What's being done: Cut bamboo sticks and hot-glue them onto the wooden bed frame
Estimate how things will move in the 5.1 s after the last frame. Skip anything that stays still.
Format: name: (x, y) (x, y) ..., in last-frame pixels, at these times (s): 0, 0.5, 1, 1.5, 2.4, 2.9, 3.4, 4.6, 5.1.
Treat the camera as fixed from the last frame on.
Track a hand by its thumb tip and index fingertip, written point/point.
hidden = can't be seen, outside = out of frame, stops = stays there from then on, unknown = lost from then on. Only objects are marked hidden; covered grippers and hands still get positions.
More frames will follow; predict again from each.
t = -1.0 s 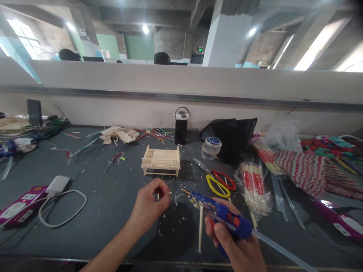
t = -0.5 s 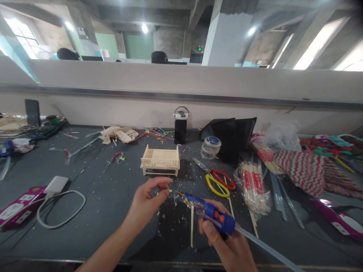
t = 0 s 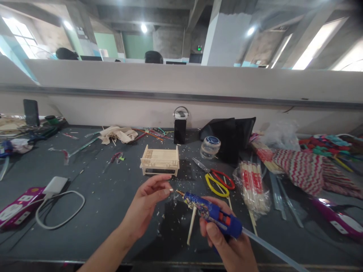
blue hot glue gun: (214, 214) (215, 215) (216, 215) (215, 215) (207, 200) (207, 196) (210, 199) stops
short bamboo piece: (171, 190) (172, 193) (172, 193) (171, 193) (157, 189) (149, 195) (152, 199) hidden (154, 162)
left hand: (170, 190)/(170, 177) (171, 194)/(172, 176) (171, 193)/(171, 175) (170, 192)/(171, 174) (159, 189)/(157, 172) (149, 197)/(155, 175) (150, 199)/(154, 172) (149, 209)/(161, 171) (147, 167)/(149, 144)
right hand: (209, 219)/(205, 201) (210, 221)/(204, 202) (210, 222)/(204, 203) (210, 222)/(204, 203) (214, 205)/(203, 186) (206, 198)/(200, 182) (162, 206)/(154, 202) (160, 207)/(154, 207) (163, 165)/(162, 166)

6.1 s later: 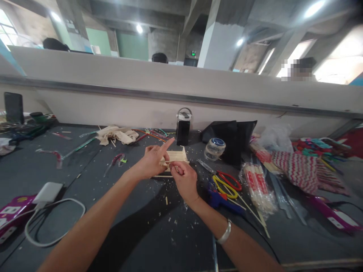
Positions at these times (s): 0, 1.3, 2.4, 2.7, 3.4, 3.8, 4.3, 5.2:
left hand: (164, 165)/(174, 140) (166, 164)/(173, 142) (165, 163)/(173, 144) stops
right hand: (173, 166)/(169, 166) (171, 166)/(168, 165) (184, 162)/(182, 163) (184, 162)/(181, 163) (180, 163)/(179, 169) (178, 164)/(177, 170) (177, 166)/(175, 170) (171, 164)/(169, 161)

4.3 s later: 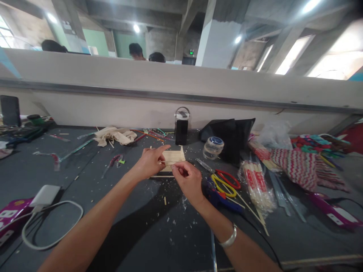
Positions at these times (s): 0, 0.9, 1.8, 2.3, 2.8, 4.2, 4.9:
left hand: (162, 163)/(171, 147) (163, 164)/(170, 146) (163, 164)/(170, 147) (163, 164)/(170, 147) (156, 164)/(167, 147) (156, 156)/(164, 145) (153, 165)/(161, 154)
right hand: (174, 166)/(173, 170) (168, 164)/(166, 161) (169, 163)/(166, 163) (168, 163)/(166, 163) (171, 164)/(168, 158) (198, 153)/(194, 157) (204, 197)/(205, 205)

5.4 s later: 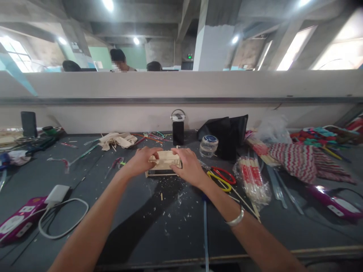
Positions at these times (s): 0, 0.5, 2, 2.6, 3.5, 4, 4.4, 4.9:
left hand: (154, 163)/(163, 151) (153, 165)/(159, 147) (150, 164)/(156, 152) (146, 160)/(150, 147) (187, 250)/(187, 264) (180, 190)/(180, 197) unknown
right hand: (173, 165)/(171, 152) (163, 164)/(163, 161) (161, 163)/(164, 165) (167, 159)/(167, 154) (202, 241)/(201, 260) (200, 203)/(195, 200) (160, 228)/(168, 233) (179, 187)/(174, 176)

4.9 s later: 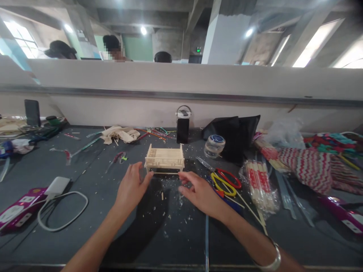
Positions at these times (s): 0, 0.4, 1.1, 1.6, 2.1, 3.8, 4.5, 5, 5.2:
left hand: (150, 172)/(144, 165) (161, 222)/(167, 230) (155, 213)/(164, 205) (148, 202)/(142, 215) (150, 201)/(146, 209) (190, 198)/(184, 204) (190, 197)/(185, 204) stops
right hand: (181, 189)/(176, 177) (166, 191)/(161, 184) (173, 211)/(168, 214) (212, 209)/(203, 207) (243, 202)/(238, 201) unknown

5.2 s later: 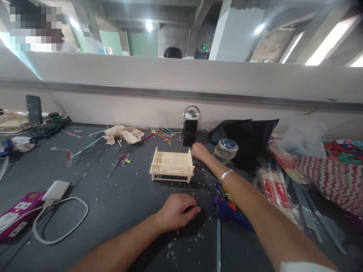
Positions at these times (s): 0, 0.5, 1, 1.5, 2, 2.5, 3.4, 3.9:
long bamboo stick: hidden (227, 189) (221, 197) (223, 200) (231, 202) (232, 204) (228, 199) (228, 198)
left hand: (199, 209)/(196, 214) (183, 183)/(183, 184) (174, 177)/(177, 178) (162, 177)/(164, 167) (170, 177)/(178, 160) (172, 173)/(177, 157) (167, 167)/(181, 148) (170, 166)/(182, 152)
right hand: (188, 151)/(189, 147) (188, 171)/(187, 171) (179, 172)/(177, 171) (179, 176)/(177, 176) (177, 180)/(174, 180) (177, 177)/(175, 177) (177, 170)/(176, 170) (177, 170)/(176, 170)

